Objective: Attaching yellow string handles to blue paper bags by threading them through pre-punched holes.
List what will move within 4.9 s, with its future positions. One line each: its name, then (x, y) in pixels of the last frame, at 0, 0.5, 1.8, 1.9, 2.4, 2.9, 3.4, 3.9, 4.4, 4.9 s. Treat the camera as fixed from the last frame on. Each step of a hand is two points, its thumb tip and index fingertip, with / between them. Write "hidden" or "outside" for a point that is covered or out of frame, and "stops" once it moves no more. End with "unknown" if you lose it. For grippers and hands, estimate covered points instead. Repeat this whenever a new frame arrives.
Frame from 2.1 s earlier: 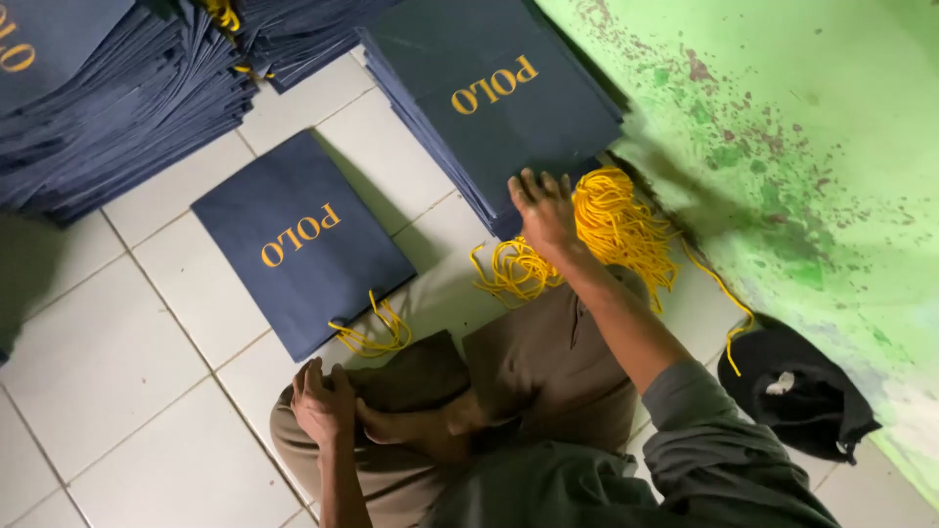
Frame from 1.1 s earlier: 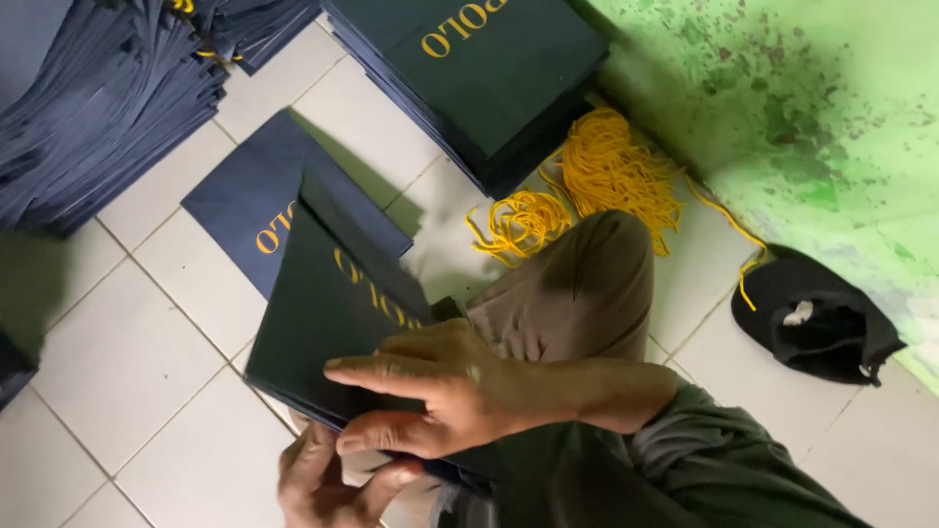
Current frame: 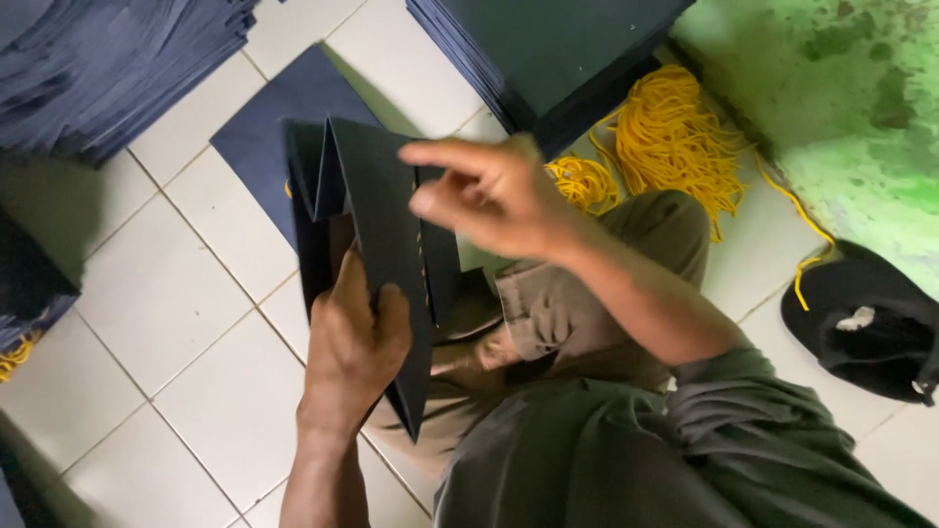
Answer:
navy POLO paper bag: (367, 257) (368, 281) (358, 295) (363, 294) (371, 301) (382, 299) stops
yellow string handle: hidden hidden (515, 231) (485, 250) (414, 336) (431, 330) (456, 332) (460, 344) hidden hidden
left hand: (383, 292)/(390, 257) (376, 340)/(367, 348) (390, 362)/(391, 322) (399, 366)/(393, 322) (424, 378)/(410, 332) (440, 384)/(406, 337) (416, 383)/(416, 353) (425, 354)/(432, 351) (435, 347)/(432, 339) (428, 342)/(427, 338)
right hand: (423, 199)/(405, 158) (504, 180)/(505, 168) (455, 290)/(454, 297) (439, 327)/(438, 329) (418, 334)/(419, 322) (424, 335)/(421, 310) (439, 328)/(438, 317) (448, 334)/(433, 330) (438, 324)/(447, 344) (439, 320)/(461, 348)

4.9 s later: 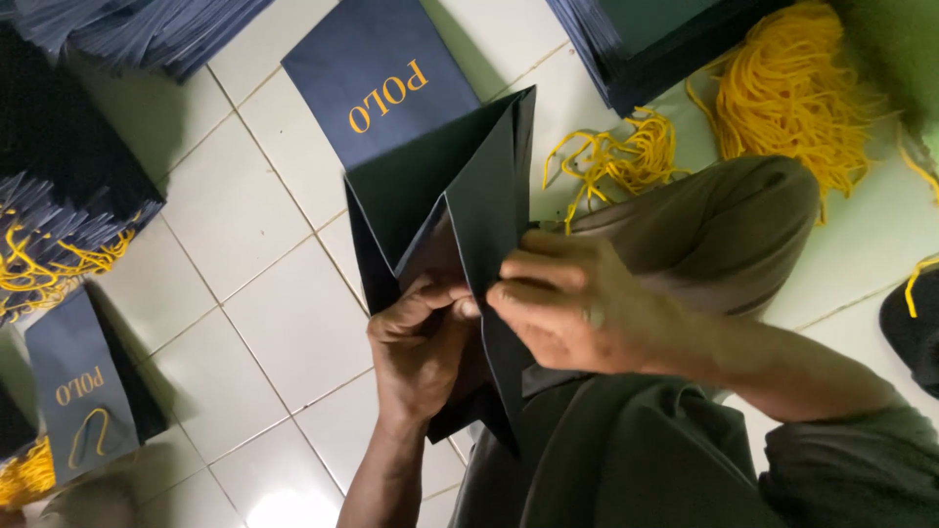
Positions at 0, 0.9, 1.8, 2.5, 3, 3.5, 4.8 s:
navy POLO paper bag: (445, 249) (444, 248) (447, 260) (465, 254) (478, 235) (492, 280) (491, 264)
yellow string handle: hidden (501, 284) hidden hidden (480, 291) (459, 259) (459, 273)
left hand: (480, 302)/(479, 297) (480, 292)/(484, 283) (506, 298)/(497, 327) (493, 288)/(491, 295) (465, 307)/(468, 295) (412, 272)/(419, 270) (446, 276)/(445, 264)
right hand: (496, 283)/(515, 316) (501, 269)/(505, 289) (522, 273)/(513, 288) (517, 260)/(478, 256) (492, 263)/(482, 258) (477, 266)/(486, 270) (472, 261)/(465, 257)

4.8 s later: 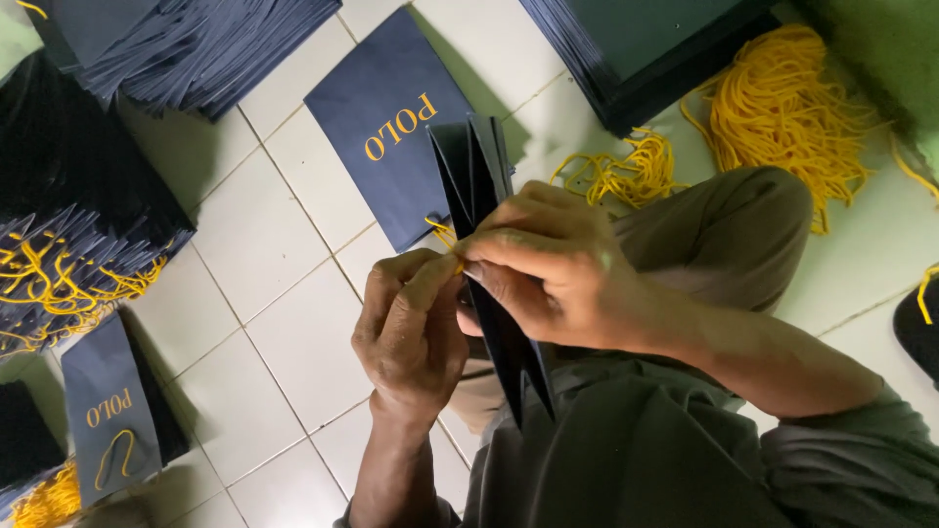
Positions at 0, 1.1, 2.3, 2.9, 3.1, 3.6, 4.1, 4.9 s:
navy POLO paper bag: (487, 257) (458, 262) (492, 269) (479, 274) (487, 273) (471, 253) (445, 239) (414, 217)
yellow string handle: (461, 267) (460, 285) (461, 282) (477, 285) (468, 294) (462, 278) (454, 241) (525, 217)
left hand: (450, 272)/(448, 261) (454, 280)/(442, 269) (442, 308)/(424, 294) (458, 276)/(450, 293) (450, 290)/(444, 300) (540, 330)/(471, 280) (442, 304)/(446, 291) (400, 312)/(395, 301)
right hand: (470, 254)/(464, 252) (460, 285)/(465, 284) (491, 250)/(500, 274) (497, 258)/(513, 283) (488, 270)/(518, 289) (475, 265)/(498, 253) (492, 282)/(485, 281) (675, 241)/(667, 237)

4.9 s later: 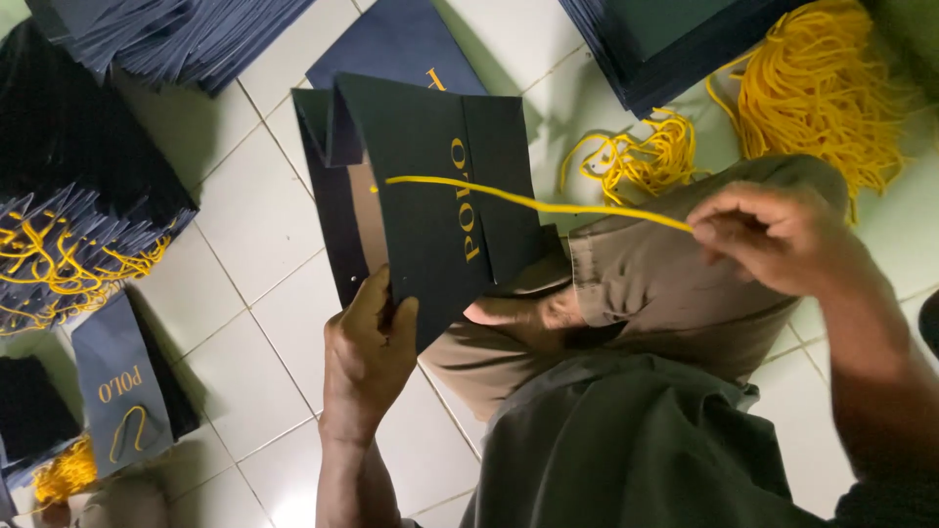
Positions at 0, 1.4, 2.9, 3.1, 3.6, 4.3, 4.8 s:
navy POLO paper bag: (418, 205) (413, 214) (433, 218) (424, 228) (423, 238) (426, 235) (431, 236)
yellow string handle: (536, 204) (480, 195) (505, 202) (491, 204) (491, 208) (501, 213) (504, 215)
left hand: (403, 305)/(398, 293) (462, 338)/(462, 312) (465, 341)/(469, 344) (463, 340)/(447, 369) (476, 342)/(459, 365) (476, 347)/(465, 368) (477, 349)/(473, 364)
right hand: (696, 233)/(687, 229) (466, 302)/(466, 301) (494, 310)/(491, 312) (483, 307)/(486, 315) (493, 317)/(486, 328) (498, 321)/(497, 327) (497, 318)/(497, 324)

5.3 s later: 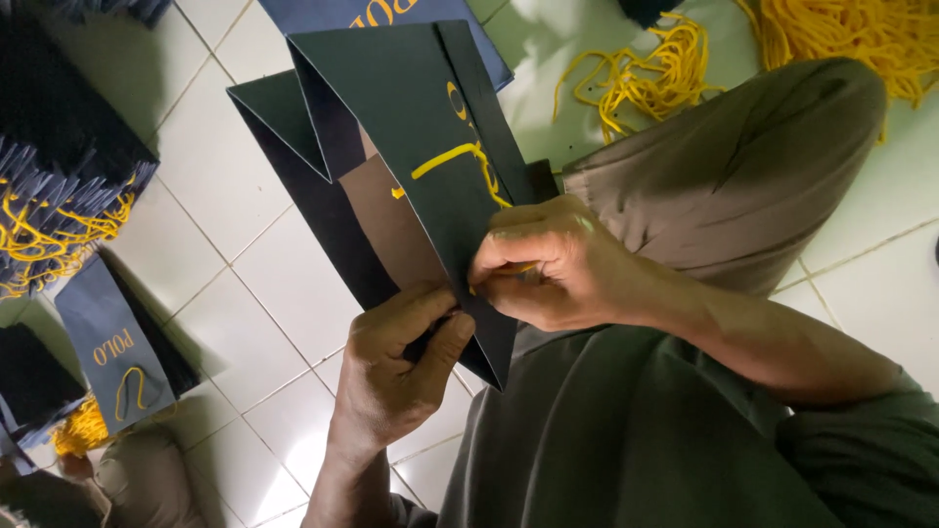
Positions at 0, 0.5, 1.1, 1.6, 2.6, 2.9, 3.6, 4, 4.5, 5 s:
navy POLO paper bag: (396, 183) (395, 179) (394, 184) (400, 180) (396, 175) (392, 182) (392, 185) (402, 184) (416, 163) (414, 164)
yellow string handle: (480, 155) (479, 151) (474, 152) (499, 152) (492, 151) (468, 150) (467, 152) (474, 151) (499, 138) (492, 130)
left hand: (470, 315)/(462, 325) (470, 309)/(466, 320) (465, 305)/(453, 333) (470, 302)/(459, 332) (470, 298)/(471, 317) (444, 286)/(459, 293) (467, 277)/(468, 273) (454, 268)/(471, 273) (456, 269)/(466, 280) (458, 268)/(472, 268)
right hand: (484, 275)/(480, 286) (484, 274)/(479, 279) (471, 269)/(470, 269) (499, 265)/(509, 277) (493, 265)/(496, 269) (479, 256)/(473, 264) (489, 253)/(501, 272) (495, 256)/(502, 279) (498, 257)/(494, 270) (497, 246)/(490, 260)

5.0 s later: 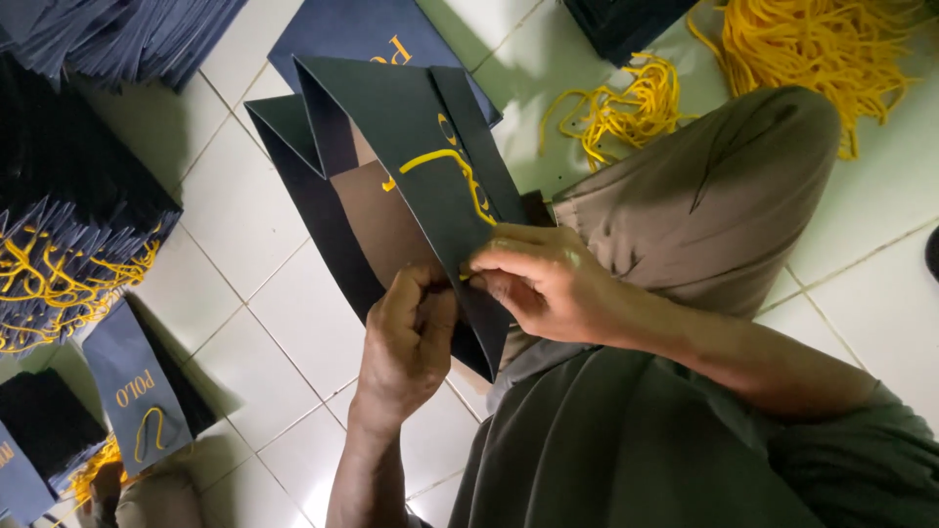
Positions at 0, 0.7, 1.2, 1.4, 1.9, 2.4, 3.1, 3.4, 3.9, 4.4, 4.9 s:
navy POLO paper bag: (399, 198) (410, 186) (435, 181) (425, 187) (412, 185) (403, 188) (391, 189) (387, 188) (393, 190) (406, 182) (425, 174)
yellow string handle: (465, 166) (480, 157) (510, 152) (490, 153) (492, 158) (477, 158) (459, 162) (455, 162) (466, 164) (477, 155) (490, 143)
left hand: (444, 289)/(456, 288) (439, 297)/(450, 305) (339, 280)/(352, 275) (408, 283)/(404, 278) (434, 298)/(419, 280) (407, 271)/(399, 286) (401, 267)/(403, 281) (406, 272)/(411, 279) (427, 287)/(425, 286) (390, 288)/(393, 288) (459, 290)/(433, 259)
right hand: (475, 266)/(469, 279) (447, 307)/(412, 252) (460, 265)/(452, 265) (438, 291)/(429, 294) (428, 277)/(433, 287) (413, 273)/(407, 258) (428, 276)/(429, 281) (427, 282)/(427, 287) (426, 289)/(425, 279) (433, 276)/(437, 281) (442, 275)/(452, 271)

